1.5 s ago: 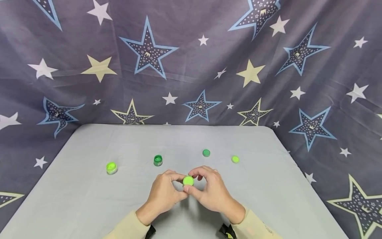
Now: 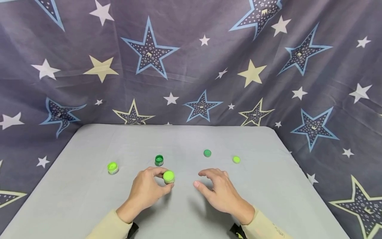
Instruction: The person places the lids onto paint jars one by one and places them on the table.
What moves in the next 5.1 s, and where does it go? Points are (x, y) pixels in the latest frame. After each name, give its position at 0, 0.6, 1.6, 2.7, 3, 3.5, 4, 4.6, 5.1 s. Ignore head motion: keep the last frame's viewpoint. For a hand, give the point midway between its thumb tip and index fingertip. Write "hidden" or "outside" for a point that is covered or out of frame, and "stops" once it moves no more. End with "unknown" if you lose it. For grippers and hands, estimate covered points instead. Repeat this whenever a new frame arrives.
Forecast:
lime green paint jar with lid: (169, 177) (154, 176) (132, 181) (99, 186) (95, 186) (95, 190) stops
left hand: (167, 179) (152, 176) (131, 182) (98, 186) (93, 186) (97, 185) (104, 170) (109, 166) (109, 167)
right hand: (191, 178) (199, 177) (210, 176) (219, 172) (220, 172) (220, 172) (220, 169) stops

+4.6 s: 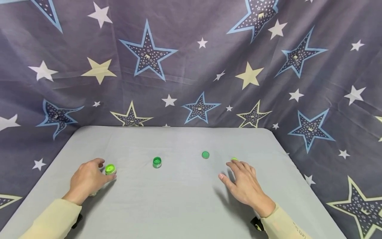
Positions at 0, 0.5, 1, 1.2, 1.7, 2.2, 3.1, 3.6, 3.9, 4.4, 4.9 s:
lime green paint jar: (110, 170) (111, 170) (111, 169) (110, 169) (115, 168) (126, 170) (148, 179) (154, 182) (157, 183) (160, 184) (164, 184)
left hand: (106, 168) (107, 169) (108, 170) (108, 171) (113, 169) (125, 171) (146, 181) (152, 183) (154, 185) (158, 186) (163, 186)
right hand: (218, 168) (219, 168) (220, 168) (221, 167) (223, 164) (225, 162) (228, 158) (228, 159) (227, 161) stops

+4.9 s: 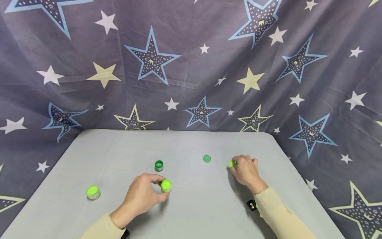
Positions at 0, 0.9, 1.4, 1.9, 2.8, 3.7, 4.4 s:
lime green paint jar: (166, 186) (173, 186) (177, 187) (179, 187) (185, 188) (187, 191) (187, 192)
lime green lid: (232, 164) (219, 167) (213, 170) (207, 176) (199, 181) (192, 185) (191, 187)
left hand: (164, 188) (171, 187) (175, 189) (178, 189) (183, 191) (186, 192) (186, 193)
right hand: (226, 164) (213, 168) (206, 171) (201, 176) (192, 181) (186, 186) (184, 190)

